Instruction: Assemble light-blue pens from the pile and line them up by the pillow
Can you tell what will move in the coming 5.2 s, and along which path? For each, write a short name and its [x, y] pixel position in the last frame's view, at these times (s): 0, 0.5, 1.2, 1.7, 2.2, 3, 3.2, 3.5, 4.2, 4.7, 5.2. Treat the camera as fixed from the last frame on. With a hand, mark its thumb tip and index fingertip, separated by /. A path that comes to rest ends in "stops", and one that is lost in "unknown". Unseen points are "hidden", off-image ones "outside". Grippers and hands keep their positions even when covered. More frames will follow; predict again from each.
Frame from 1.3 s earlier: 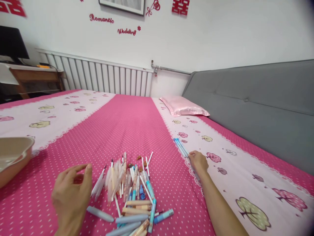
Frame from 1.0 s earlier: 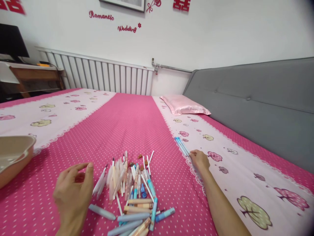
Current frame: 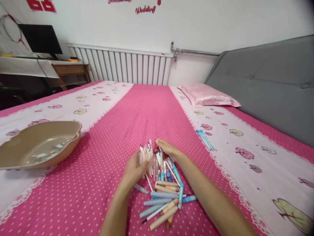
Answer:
pile of pen parts: [161, 180] [164, 187] [168, 186] [165, 191] [166, 189] [168, 193] stops
left hand: [147, 158]/[141, 150] [164, 163]/[159, 149] [159, 160]/[156, 152] [149, 168]/[141, 174] [165, 176]/[156, 161] [152, 166]/[148, 159] [156, 168]/[154, 161] [159, 170]/[157, 165] [159, 173]/[158, 174] [164, 203]/[169, 204] [166, 204]/[168, 203]
right hand: [155, 141]/[153, 139] [165, 154]/[163, 145] [189, 160]/[186, 157] [179, 166]/[181, 168] unknown

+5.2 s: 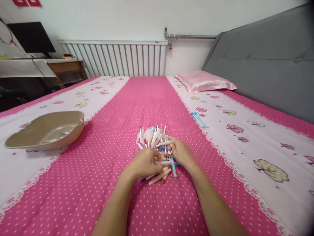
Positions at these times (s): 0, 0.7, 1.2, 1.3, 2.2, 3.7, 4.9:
light-blue pen barrel: [163, 163] [154, 140] [154, 138] [155, 139] [159, 144] [160, 141] [140, 135]
white pen refill: hidden hidden [166, 135] [170, 129] [181, 127] [165, 133] [138, 127]
peach pen barrel: [165, 143] [168, 144] [169, 144] [169, 144] [169, 144] [169, 144] [172, 138]
left hand: [158, 165]/[160, 165] [162, 146]/[155, 145] [159, 145]/[156, 140] [159, 144]/[156, 139] [160, 147]/[162, 142] [160, 147]/[163, 141] [145, 137]/[142, 134]
right hand: [172, 145]/[166, 138] [173, 145]/[171, 144] [171, 139]/[170, 138] [173, 134]/[172, 134] [179, 129]/[196, 113] [168, 137]/[167, 121] [177, 143]/[176, 145]

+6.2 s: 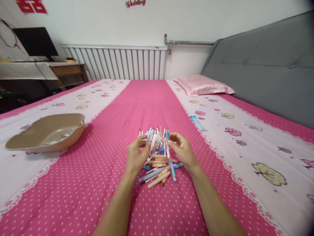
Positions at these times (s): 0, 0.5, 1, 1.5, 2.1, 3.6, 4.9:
light-blue pen barrel: [148, 139] [156, 144] [158, 146] stops
white pen refill: [150, 130] [161, 138] hidden hidden hidden hidden hidden
blue patterned pen cap: [168, 136] [174, 132] [174, 131] [171, 133] [169, 135] [170, 138] [171, 139]
left hand: [152, 142]/[150, 138] [155, 147]/[157, 142] [157, 150]/[159, 144] [157, 150]/[159, 144] [158, 150]/[160, 144] stops
right hand: [168, 140]/[167, 137] [172, 136]/[176, 126] [172, 136]/[178, 122] [168, 138]/[174, 125] [166, 140]/[172, 125] [164, 142]/[165, 141] [163, 144]/[165, 134]

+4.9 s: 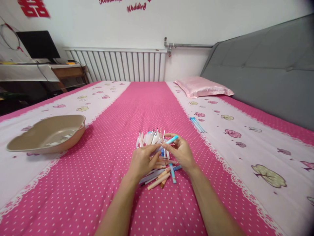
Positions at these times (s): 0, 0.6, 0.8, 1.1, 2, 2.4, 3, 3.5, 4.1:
light-blue pen barrel: [158, 149] [159, 147] [159, 148] [160, 146] [158, 149] [161, 146] [165, 158] stops
blue patterned pen cap: [171, 140] [169, 139] [170, 139] [169, 138] [170, 139] [172, 136] [165, 138] [163, 137] [165, 139]
left hand: [158, 152]/[162, 146] [158, 151]/[161, 146] [158, 152]/[162, 146] [159, 151]/[162, 145] [158, 151]/[159, 146] [160, 147]/[163, 155] [168, 157]/[172, 157] [169, 158]/[166, 158] [170, 160]/[164, 163]

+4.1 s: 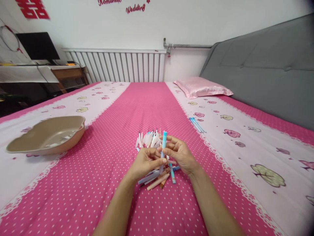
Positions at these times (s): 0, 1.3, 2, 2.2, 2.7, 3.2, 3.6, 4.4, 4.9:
light-blue pen barrel: [162, 159] [143, 145] [152, 144] [151, 144] [155, 145] [159, 144] [158, 145] [149, 142] [158, 138]
blue patterned pen cap: [164, 140] [135, 125] [153, 130] [152, 131] [160, 135] [168, 137] [166, 139] [144, 126] [154, 119]
small blue pen end piece: hidden [147, 164] [157, 148] [156, 146] [169, 136] [174, 133] [171, 135] [141, 118] [152, 110]
left hand: [169, 160]/[164, 163] [145, 140]/[145, 140] [157, 148]/[156, 146] [157, 147]/[155, 147] [157, 149]/[157, 148] [157, 149]/[158, 146] [156, 149]/[158, 146] [152, 143]/[153, 139] [155, 144]/[154, 139]
right hand: [162, 150]/[160, 138] [149, 166]/[147, 163] [159, 149]/[155, 145] [157, 148]/[155, 145] [170, 138]/[169, 134] [176, 136]/[175, 130] [172, 138]/[170, 132] [152, 157]/[153, 152] [158, 147]/[160, 146]

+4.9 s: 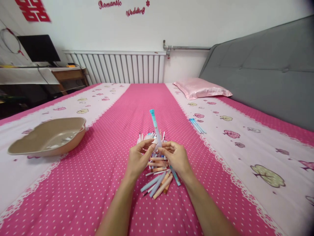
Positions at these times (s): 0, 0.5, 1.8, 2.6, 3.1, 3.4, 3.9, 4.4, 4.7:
light-blue pen barrel: [158, 140] [193, 127] [202, 127] stops
blue patterned pen cap: [155, 121] [193, 112] [198, 120] stops
small blue pen end piece: [152, 111] [194, 105] [196, 117] stops
right hand: [159, 148]/[161, 147] [192, 134]/[193, 134] [207, 132]/[208, 131] [205, 131]/[206, 130] [205, 131]/[205, 132] [206, 131]/[206, 132] [206, 132]/[206, 133] [205, 132]/[205, 132] [209, 131]/[208, 132]

